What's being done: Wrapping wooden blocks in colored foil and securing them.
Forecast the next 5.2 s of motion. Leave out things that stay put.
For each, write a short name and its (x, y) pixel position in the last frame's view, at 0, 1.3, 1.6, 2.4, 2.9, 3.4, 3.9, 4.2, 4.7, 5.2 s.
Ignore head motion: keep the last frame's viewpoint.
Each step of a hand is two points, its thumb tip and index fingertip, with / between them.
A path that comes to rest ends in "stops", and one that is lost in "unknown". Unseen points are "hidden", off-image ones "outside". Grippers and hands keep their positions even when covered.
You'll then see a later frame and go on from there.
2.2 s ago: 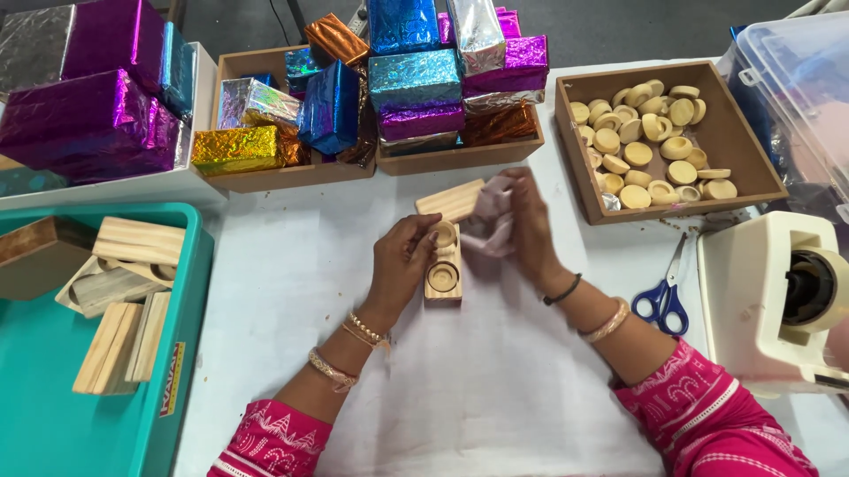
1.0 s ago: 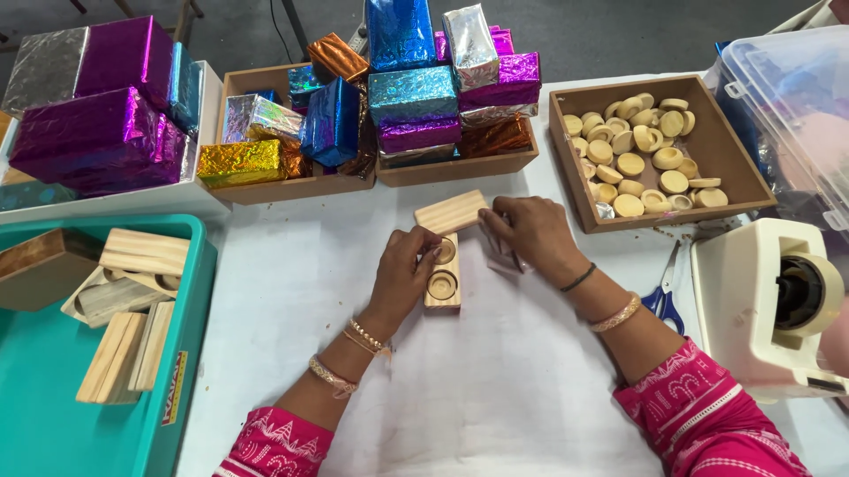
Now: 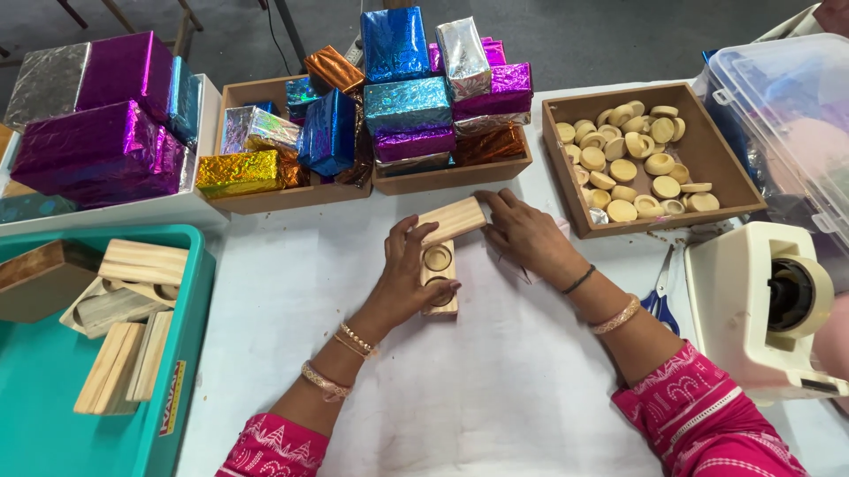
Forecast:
wooden box with swivel lid: (443, 249) (436, 238) (427, 234) (434, 250) (444, 250) (450, 246) (426, 257) (433, 232) (444, 243) (442, 241)
pale pink cloth: (520, 252) (465, 256) (467, 278) (496, 299) (473, 224) (493, 208) (475, 209) (502, 183) (565, 182) (546, 167)
left hand: (457, 288)/(435, 225) (429, 263)/(408, 213) (419, 252)/(392, 207) (430, 270)/(407, 227) (445, 278)/(425, 229) (442, 259)/(429, 241) (420, 240)/(430, 240) (419, 243)/(414, 218) (435, 266)/(430, 230) (433, 265)/(429, 227)
right hand: (486, 229)/(483, 193) (468, 229)/(479, 211) (464, 260)/(470, 234) (458, 279)/(473, 237) (468, 229)/(475, 188) (494, 197)/(492, 186) (471, 253)/(437, 257) (501, 209)/(487, 189) (557, 166)/(558, 149) (536, 201)/(538, 178)

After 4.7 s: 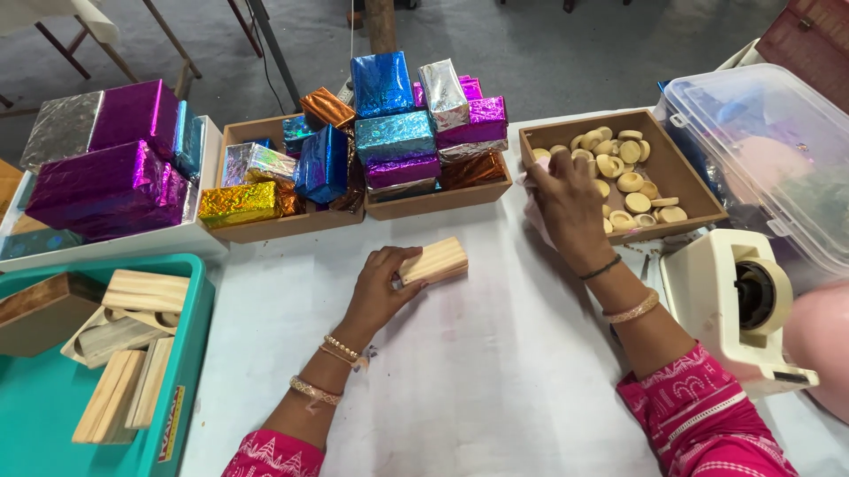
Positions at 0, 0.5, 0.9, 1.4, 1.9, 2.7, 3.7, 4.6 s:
wooden box with swivel lid: (434, 262) (432, 261) (430, 262) (422, 266) (413, 275) (452, 258) (444, 260) (443, 255)
pale pink cloth: (537, 199) (524, 188) (525, 227) stops
left hand: (426, 285)/(420, 251) (425, 284)/(419, 249) (426, 287)/(415, 244) (415, 290)/(403, 245) (402, 298)/(383, 254) outside outside outside
right hand: (533, 186)/(532, 171) (519, 220)/(520, 199) (467, 238)/(474, 228) (438, 282)/(433, 237) (430, 291)/(427, 252) (469, 278)/(467, 235) (468, 278)/(461, 235) (467, 273)/(461, 231)

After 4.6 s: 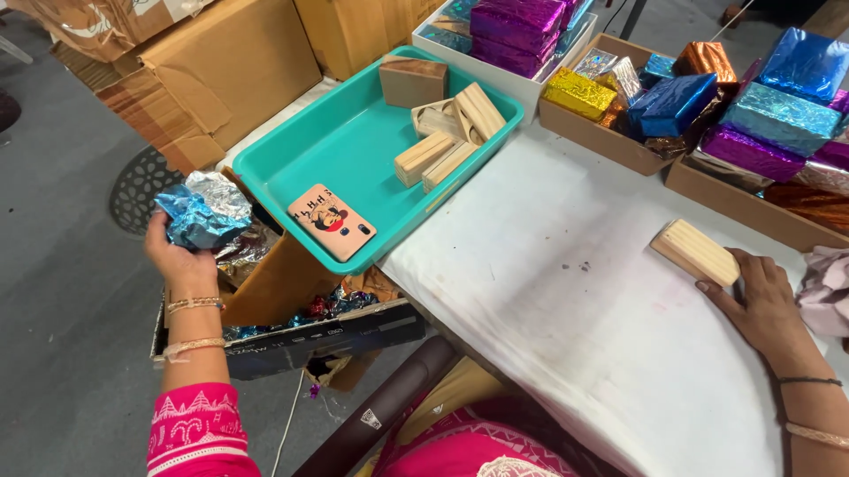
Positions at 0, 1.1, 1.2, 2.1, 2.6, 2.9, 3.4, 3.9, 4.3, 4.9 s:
wooden box with swivel lid: (695, 254) (713, 257) stops
blue foil sheet with silver back: (202, 215) (260, 232) (267, 232) (290, 201) (394, 187) (479, 240) (534, 277) (569, 303) (612, 329) (677, 342)
crumpled red foil: (241, 248) (200, 234) (202, 237) (256, 216) (256, 216) (256, 216) (256, 216) hidden hidden hidden
left hand: (160, 209)/(171, 198) (235, 232)/(236, 228) (243, 236)/(246, 233) (285, 269)/(290, 250) (286, 240)/(282, 240) (272, 253)/(267, 256) (243, 249)/(237, 250) (262, 261)/(257, 264) (212, 177)/(216, 185) (733, 256)/(743, 257)
right hand: (699, 287)/(729, 251) (388, 283)/(368, 257) (337, 290)/(316, 269) (363, 259)/(342, 217) (481, 189)/(480, 182) (558, 209)/(554, 200) (590, 234)/(587, 221) (604, 254)/(617, 222) (643, 281)/(655, 248) (719, 292)/(740, 264)

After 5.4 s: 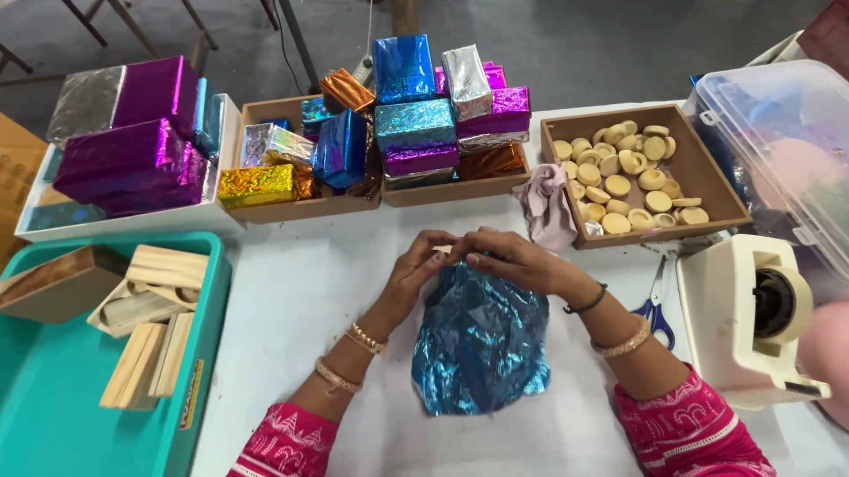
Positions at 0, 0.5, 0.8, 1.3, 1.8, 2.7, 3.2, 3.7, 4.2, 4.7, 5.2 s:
blue foil sheet with silver back: (480, 335) (468, 325) (460, 310) (457, 299) (455, 290) (466, 283) (446, 268) (429, 259) (428, 254) (475, 277) (506, 273)
left hand: (441, 257)/(452, 244) (438, 251)/(437, 238) (416, 235)/(417, 229) (405, 230)/(409, 224) (382, 219)/(381, 214) (475, 304)/(473, 250) (454, 275)/(445, 231) (437, 261)/(423, 222) (430, 256)/(417, 218) (369, 273)/(433, 232) (447, 267)/(453, 268)
right hand: (470, 263)/(455, 260) (477, 252)/(458, 244) (489, 235)/(476, 219) (492, 218)/(488, 210) (491, 212)/(496, 199) (520, 189)/(523, 179) (472, 358)/(443, 309) (473, 325)/(461, 282) (466, 278)/(457, 261) (512, 200)/(515, 191) (534, 199)/(533, 185)

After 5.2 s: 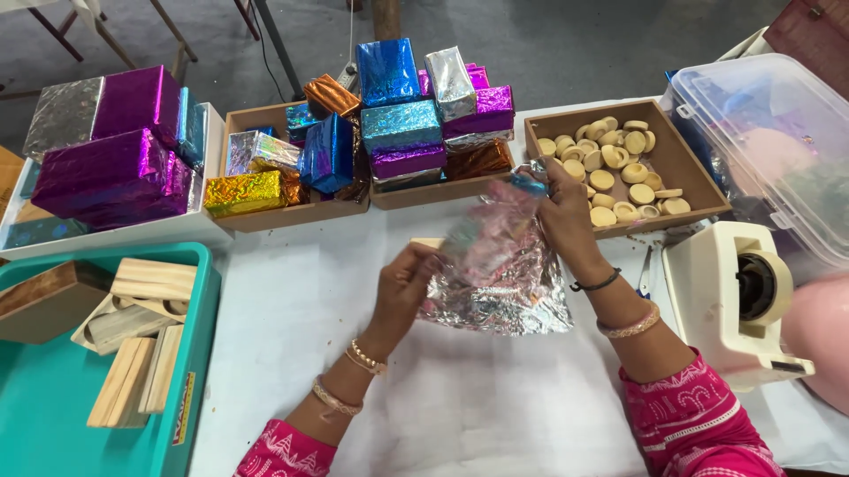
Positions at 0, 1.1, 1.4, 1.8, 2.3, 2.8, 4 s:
blue foil sheet with silver back: (497, 265) (486, 261) (478, 259) (472, 261) (465, 269) (465, 271) (456, 260)
left hand: (440, 262)/(445, 263) (424, 263)/(422, 259) (425, 284)/(419, 252) (412, 289)/(413, 258) (413, 260)/(406, 232) (409, 260)/(403, 235) (392, 248)/(383, 237)
right hand: (521, 191)/(520, 178) (444, 262)/(436, 234) (448, 263)/(437, 236) (439, 279)/(431, 234) (430, 304)/(417, 252) (419, 347)/(392, 312) (430, 360)/(396, 328)

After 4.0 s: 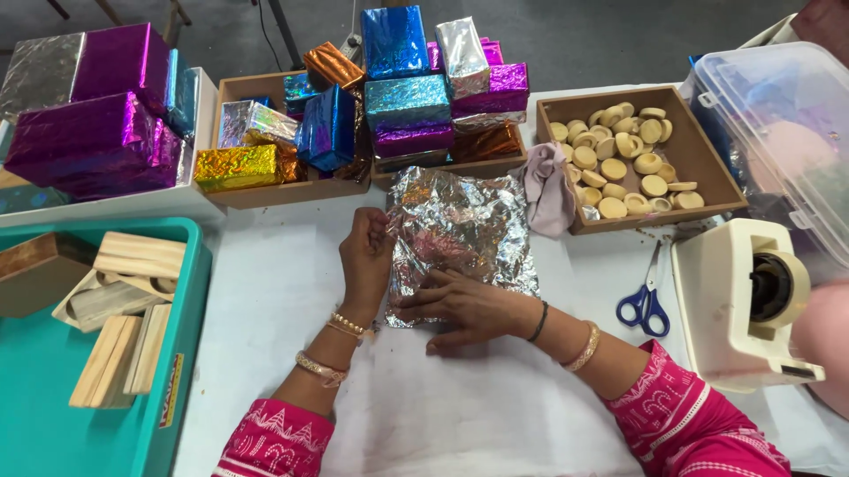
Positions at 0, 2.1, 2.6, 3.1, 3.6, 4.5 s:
blue foil sheet with silver back: (460, 248) (443, 246) (448, 240) (450, 251) (437, 249) (441, 248)
left hand: (394, 232)/(386, 220) (451, 276)/(460, 243) (451, 278)/(462, 243) (451, 279)/(459, 243) (440, 261)/(436, 241) (452, 275)/(439, 219)

